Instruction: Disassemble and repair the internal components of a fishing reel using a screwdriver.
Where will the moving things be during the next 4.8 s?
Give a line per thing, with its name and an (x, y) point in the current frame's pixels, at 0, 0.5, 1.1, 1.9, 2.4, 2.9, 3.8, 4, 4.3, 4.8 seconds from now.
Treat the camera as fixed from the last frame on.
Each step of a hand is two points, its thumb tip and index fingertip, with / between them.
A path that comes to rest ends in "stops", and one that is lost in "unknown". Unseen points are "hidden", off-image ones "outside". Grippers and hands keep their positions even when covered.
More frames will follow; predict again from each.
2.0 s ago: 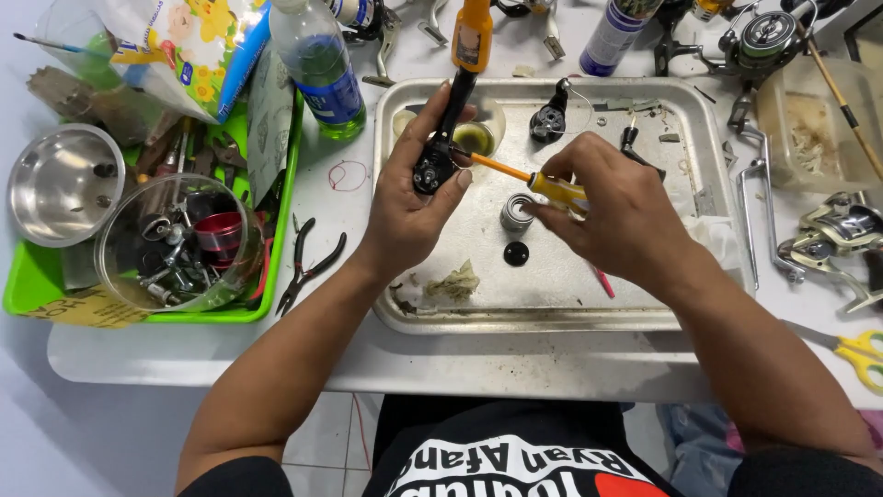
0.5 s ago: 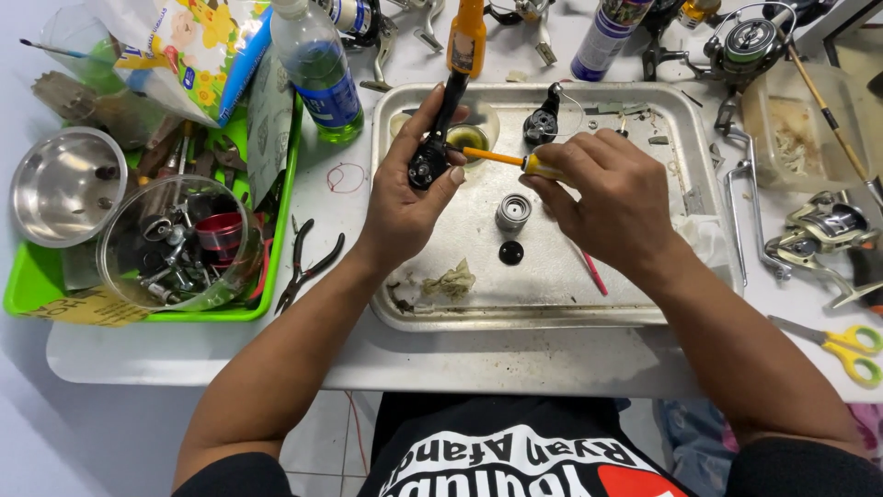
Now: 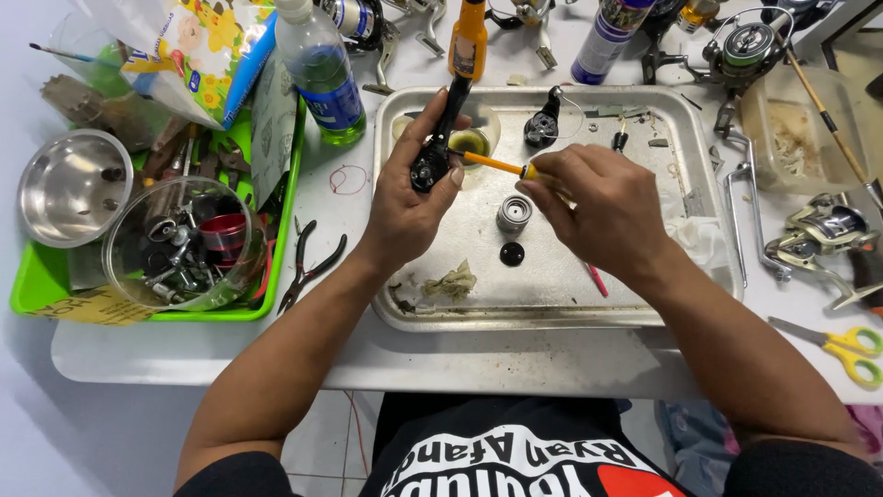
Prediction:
yellow screwdriver handle: (535, 174) (537, 172) (533, 174) (550, 204) (537, 201) (549, 211) (549, 206) (540, 208) (540, 201) (556, 205)
orange screwdriver shaft: (490, 163) (493, 161) (491, 162) (492, 173) (492, 175) (496, 176) (495, 177) (498, 186) (496, 181) (489, 185)
left hand: (460, 169)/(440, 94) (460, 174)/(440, 94) (459, 171)/(431, 85) (461, 178)/(427, 80) (461, 178)/(426, 76) (464, 180)/(425, 80) (465, 183)/(432, 84) (466, 188)/(441, 90) (470, 185)/(443, 90) (447, 189)/(419, 75)
right hand: (520, 184)/(537, 171) (519, 180)/(533, 157) (520, 188)/(536, 172) (524, 223)/(517, 196) (530, 202)/(519, 213) (534, 187)/(521, 217) (514, 213)/(519, 189) (520, 220)/(524, 218) (516, 211)/(522, 212) (531, 211)/(523, 187)

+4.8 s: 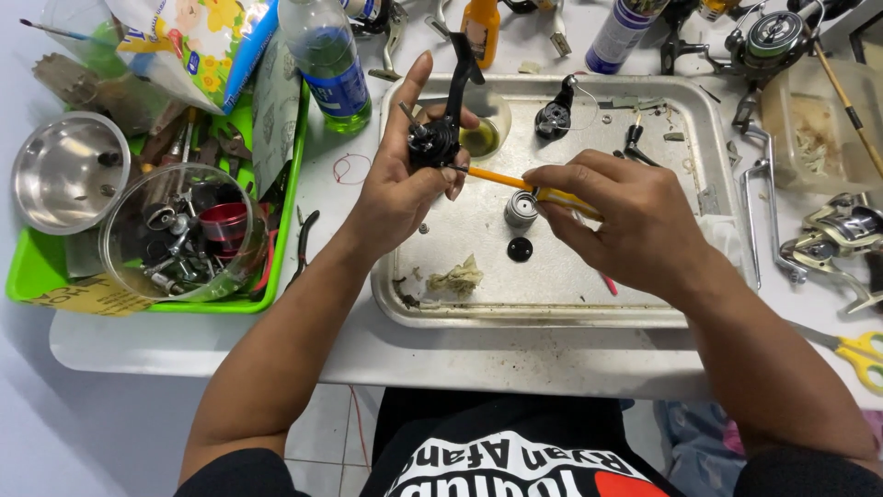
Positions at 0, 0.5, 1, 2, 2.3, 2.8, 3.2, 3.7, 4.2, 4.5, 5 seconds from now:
yellow screwdriver handle: (563, 199) (548, 200) (559, 208) (555, 202) (532, 208) (533, 198) (552, 220) (546, 213) (534, 205) (558, 201) (557, 207)
orange screwdriver shaft: (494, 177) (491, 181) (497, 190) (495, 184) (488, 188) (488, 186) (487, 195) (492, 193) (487, 190) stops
left hand: (450, 179)/(424, 59) (454, 178)/(429, 62) (460, 178)/(433, 66) (453, 185)/(459, 87) (446, 180)/(457, 126) (443, 180)/(452, 131) (446, 186)/(458, 137) (441, 184)/(466, 143) (433, 184)/(456, 142) (435, 177)/(450, 128) (442, 177)/(458, 127)
right hand: (536, 204)/(529, 179) (533, 202)/(526, 183) (526, 226)/(549, 205) (529, 218)/(542, 195) (526, 205)/(518, 213) (521, 209)/(531, 193) (525, 238)/(532, 206) (537, 219)/(529, 220) (527, 212)/(522, 205) (526, 216)/(540, 194) (530, 242)/(529, 196)

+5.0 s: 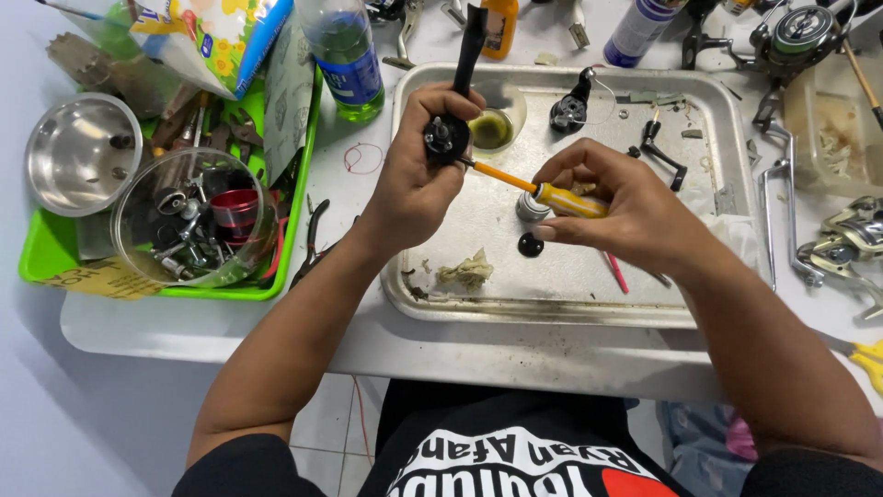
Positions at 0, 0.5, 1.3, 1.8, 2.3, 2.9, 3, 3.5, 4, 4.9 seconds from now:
black fishing reel body: (446, 137) (455, 141) (449, 137) (451, 139) (457, 156) (457, 156) (451, 148) (452, 148) (446, 147) (448, 157)
yellow screwdriver handle: (570, 202) (571, 200) (575, 193) (565, 207) (571, 223) (569, 224) (571, 220) (570, 230) (558, 209) (558, 224)
orange screwdriver shaft: (502, 175) (510, 179) (506, 172) (502, 178) (508, 194) (509, 194) (504, 189) (501, 188) (501, 186) (495, 197)
left hand: (454, 167)/(473, 116) (456, 170)/(480, 122) (458, 170)/(472, 115) (460, 163)/(471, 116) (461, 185)/(484, 140) (463, 172)/(482, 137) (461, 171)/(472, 127) (457, 171)/(473, 128) (455, 179)/(471, 133) (460, 190)/(477, 142)
right hand: (540, 236)/(542, 189) (543, 210)/(548, 179) (544, 206)/(551, 179) (538, 227)/(558, 189) (548, 198)/(541, 222) (553, 208)/(532, 200) (540, 247)/(538, 199) (541, 203)/(529, 216) (531, 210)/(528, 189) (531, 234)/(510, 204)

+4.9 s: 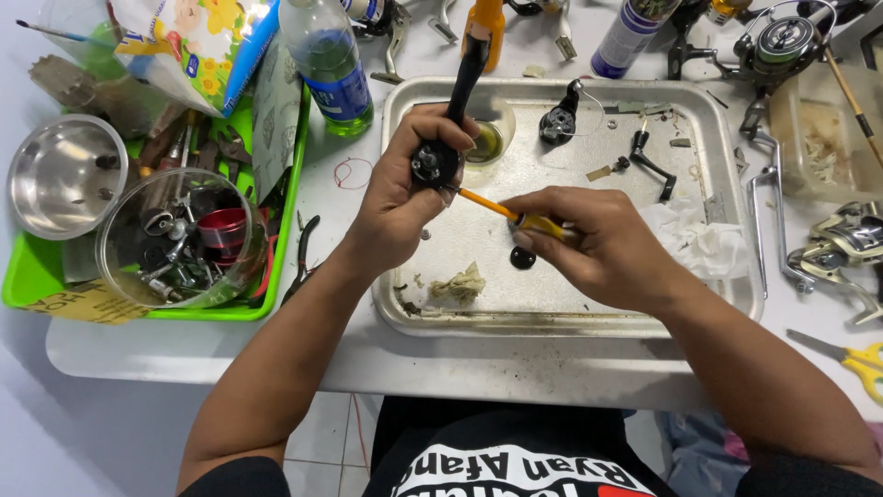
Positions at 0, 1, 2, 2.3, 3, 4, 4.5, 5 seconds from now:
black fishing reel body: (435, 163) (434, 165) (418, 150) (419, 153) (420, 149) (473, 199) (456, 187) (471, 196)
yellow screwdriver handle: (545, 228) (524, 217) (592, 203) (572, 205) (611, 176) (539, 201) (590, 211) (572, 207)
orange screwdriver shaft: (483, 202) (475, 199) (517, 178) (504, 182) (587, 127) (624, 154) (692, 134) (680, 132)
left hand: (448, 196)/(462, 148) (443, 192)/(467, 153) (397, 137)/(438, 136) (422, 153)/(438, 141) (445, 162)/(436, 148) (518, 226)/(524, 193) (437, 132)/(493, 167) (464, 151)/(509, 178)
right hand: (518, 238)/(497, 209) (511, 224)/(494, 201) (558, 221)/(556, 177) (551, 211)/(543, 177) (599, 183)/(606, 152) (596, 183)/(585, 166) (659, 161)/(651, 151) (663, 150)/(652, 143)

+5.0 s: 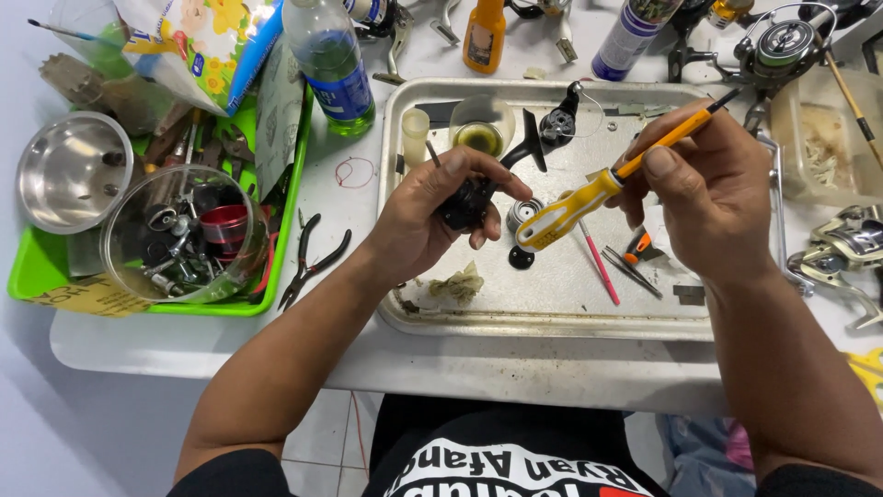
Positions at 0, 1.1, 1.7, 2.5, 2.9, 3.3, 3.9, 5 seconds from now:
black fishing reel body: (466, 200) (472, 198) (414, 174) (435, 184) (436, 181) (473, 201) (397, 143) (411, 147)
yellow screwdriver handle: (566, 211) (549, 172) (494, 166) (519, 182) (519, 177) (559, 196) (607, 190) (623, 183)
orange screwdriver shaft: (671, 138) (815, 120) (637, 168) (629, 181) (626, 172) (707, 184) (512, 152) (509, 167)
left hand: (460, 156)/(504, 182) (511, 216)/(519, 190) (463, 194)/(459, 157) (485, 207)/(485, 162) (488, 199)/(488, 160) (512, 218)/(528, 183) (416, 168)/(421, 80) (429, 172)/(451, 85)
right hand: (654, 156)/(644, 149) outside/(850, 84) (616, 175)/(622, 165) (617, 210)/(616, 167) (644, 184)/(647, 161) (558, 215)/(556, 180) (589, 200)/(591, 160) (600, 173)/(583, 174)

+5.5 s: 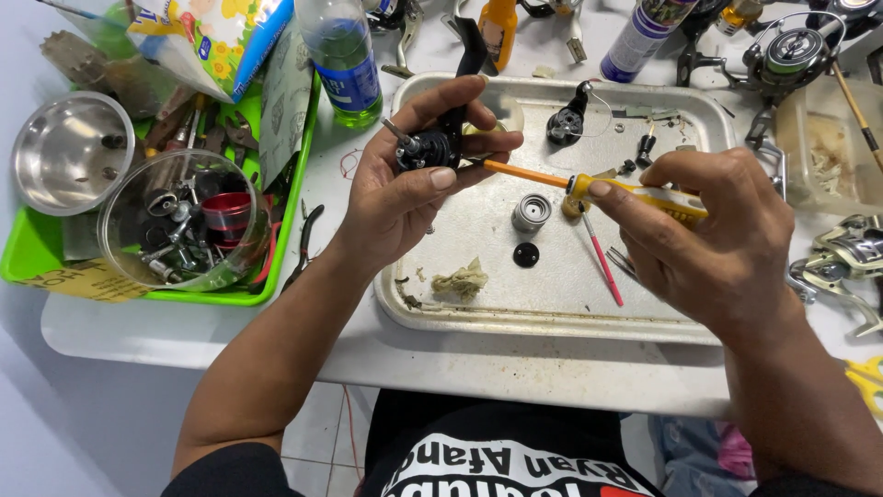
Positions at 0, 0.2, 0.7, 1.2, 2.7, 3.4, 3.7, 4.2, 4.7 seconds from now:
black fishing reel body: (430, 148) (429, 147) (433, 151) (436, 159) (444, 175) stops
yellow screwdriver handle: (639, 199) (644, 196) (638, 203) (579, 215) (580, 246) (566, 227) (571, 239) (563, 234) (563, 233)
orange screwdriver shaft: (524, 174) (528, 170) (525, 177) (514, 185) (513, 208) (512, 201) stops
left hand: (452, 176)/(477, 87) (451, 175)/(475, 86) (457, 181)/(481, 93) (461, 188)/(489, 107) (467, 203)/(503, 129) stops
right hand: (610, 190)/(596, 187) (615, 184)/(601, 184) (609, 199)/(598, 192) (575, 230)/(571, 190) (550, 258)/(565, 216) (545, 234)/(569, 215) (543, 249)/(575, 217) (543, 247)/(569, 214) (542, 242)/(563, 218)

